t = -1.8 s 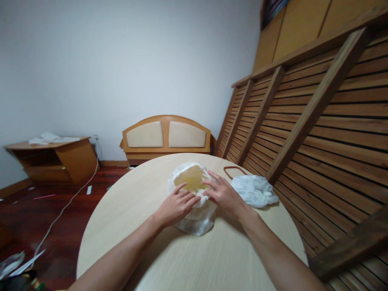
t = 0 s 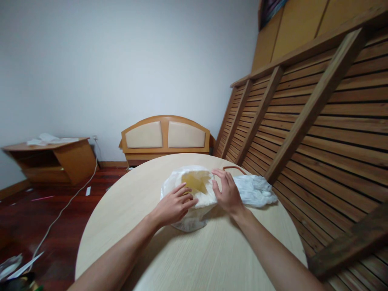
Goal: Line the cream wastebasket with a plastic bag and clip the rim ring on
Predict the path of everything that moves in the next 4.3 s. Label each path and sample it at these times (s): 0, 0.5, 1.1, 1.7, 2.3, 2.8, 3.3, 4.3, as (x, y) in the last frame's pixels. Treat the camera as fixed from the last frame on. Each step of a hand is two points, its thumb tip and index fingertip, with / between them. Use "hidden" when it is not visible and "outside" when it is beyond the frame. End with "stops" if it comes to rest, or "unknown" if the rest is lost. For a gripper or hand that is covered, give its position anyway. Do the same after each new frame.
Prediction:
left hand: (189, 205)/(198, 202) (189, 210)/(190, 204) (189, 208)/(188, 205) (187, 204)/(186, 201) (185, 201)/(189, 197) (185, 202)/(185, 200) (187, 203)/(190, 201) (186, 200)/(188, 199)
right hand: (213, 182)/(207, 174) (195, 201)/(193, 206) (192, 202)/(188, 204) (192, 203)/(195, 206) (201, 199)/(195, 197) (205, 202)/(198, 196) (203, 200)/(195, 198) (204, 201)/(197, 193)

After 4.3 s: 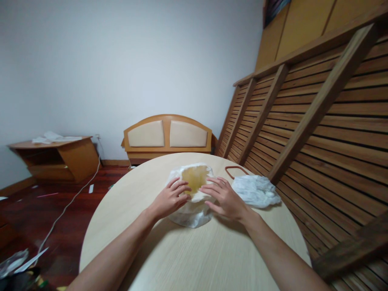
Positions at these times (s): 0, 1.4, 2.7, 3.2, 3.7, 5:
cream wastebasket: (194, 189) (192, 188) (195, 184) (193, 184) (191, 184) (186, 187)
white plastic bag: (191, 195) (189, 192) (193, 184) (193, 185) (191, 185) (186, 188)
left hand: (188, 199)/(190, 198) (191, 196)/(197, 194) (195, 202)/(196, 199) (194, 205)/(195, 202) (194, 204)/(195, 201) (194, 195)/(194, 192)
right hand: (206, 201)/(199, 192) (210, 193)/(204, 191) (212, 194)/(206, 194) (215, 194)/(207, 194) (210, 200)/(202, 194) (206, 197)/(206, 177)

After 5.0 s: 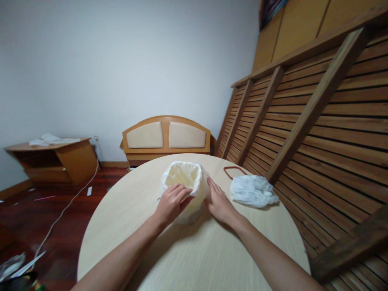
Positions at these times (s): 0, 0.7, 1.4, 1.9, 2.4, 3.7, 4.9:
cream wastebasket: (185, 188) (186, 187) (197, 195) (202, 193) (197, 196) (195, 190) (191, 187)
white plastic bag: (184, 189) (183, 190) (194, 201) (204, 195) (198, 198) (195, 190) (191, 191)
left hand: (193, 196)/(192, 193) (200, 203)/(201, 196) (183, 186)/(185, 179) (182, 184)/(182, 177) (182, 185)/(182, 186) (179, 186)/(176, 190) (175, 183)/(171, 188)
right hand: (205, 197)/(204, 178) (200, 189)/(201, 184) (214, 185)/(208, 180) (210, 177)/(204, 174) (197, 178)/(191, 174) (192, 210)/(192, 199) (187, 204)/(188, 195)

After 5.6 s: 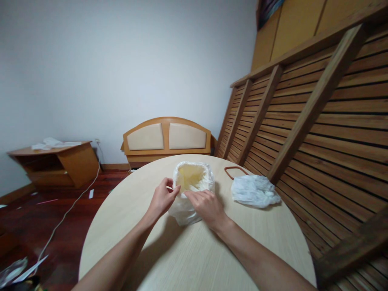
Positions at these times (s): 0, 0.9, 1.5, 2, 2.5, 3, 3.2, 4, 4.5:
cream wastebasket: (193, 189) (193, 191) (194, 192) (192, 192) (187, 190) (187, 179) (187, 177) (185, 180) (189, 184)
white plastic bag: (192, 193) (192, 194) (193, 196) (191, 197) (187, 195) (191, 179) (193, 177) (197, 183) (198, 189)
left hand: (180, 185)/(175, 186) (179, 187)/(176, 181) (179, 187)/(178, 184) (179, 184)/(177, 183) (174, 179)/(171, 180) (171, 175)/(170, 176) (170, 175)/(170, 177) (169, 177)/(168, 181) (179, 179)/(177, 181)
right hand: (191, 197)/(185, 194) (191, 199)/(185, 196) (184, 211)/(183, 195) (189, 205)/(180, 196) (198, 204)/(208, 172) (226, 188)/(217, 169) (225, 179)/(226, 166) (224, 175)/(232, 169) (192, 202)/(182, 189)

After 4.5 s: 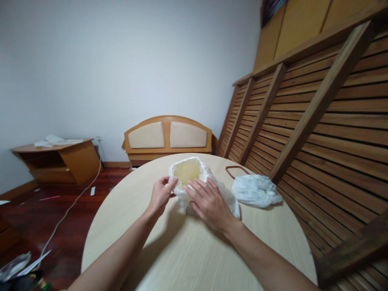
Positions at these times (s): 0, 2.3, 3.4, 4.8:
cream wastebasket: (190, 183) (202, 192) (190, 185) (196, 193)
white plastic bag: (199, 188) (205, 193) (195, 191) (198, 200)
left hand: (180, 177)/(178, 180) (191, 190)/(186, 189) (181, 177)/(180, 181) (193, 204)/(184, 174)

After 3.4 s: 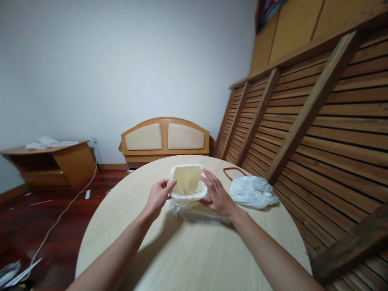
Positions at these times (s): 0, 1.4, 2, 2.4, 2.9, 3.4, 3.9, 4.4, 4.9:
cream wastebasket: (189, 188) (194, 195) stops
white plastic bag: (193, 193) (197, 203) stops
brown rim ring: (235, 175) (235, 175) (235, 175) (235, 175) (235, 175) (235, 175) (235, 175) (226, 174) (212, 155)
left hand: (179, 180)/(178, 183) (191, 207)/(182, 176) unknown
right hand: (198, 201)/(200, 176) (201, 209)/(201, 182) (208, 220)/(202, 192) (209, 227)/(201, 194) (203, 206)/(212, 171) (204, 196)/(200, 180) (221, 174)/(222, 172) (221, 179)/(221, 178) (217, 167)/(212, 161)

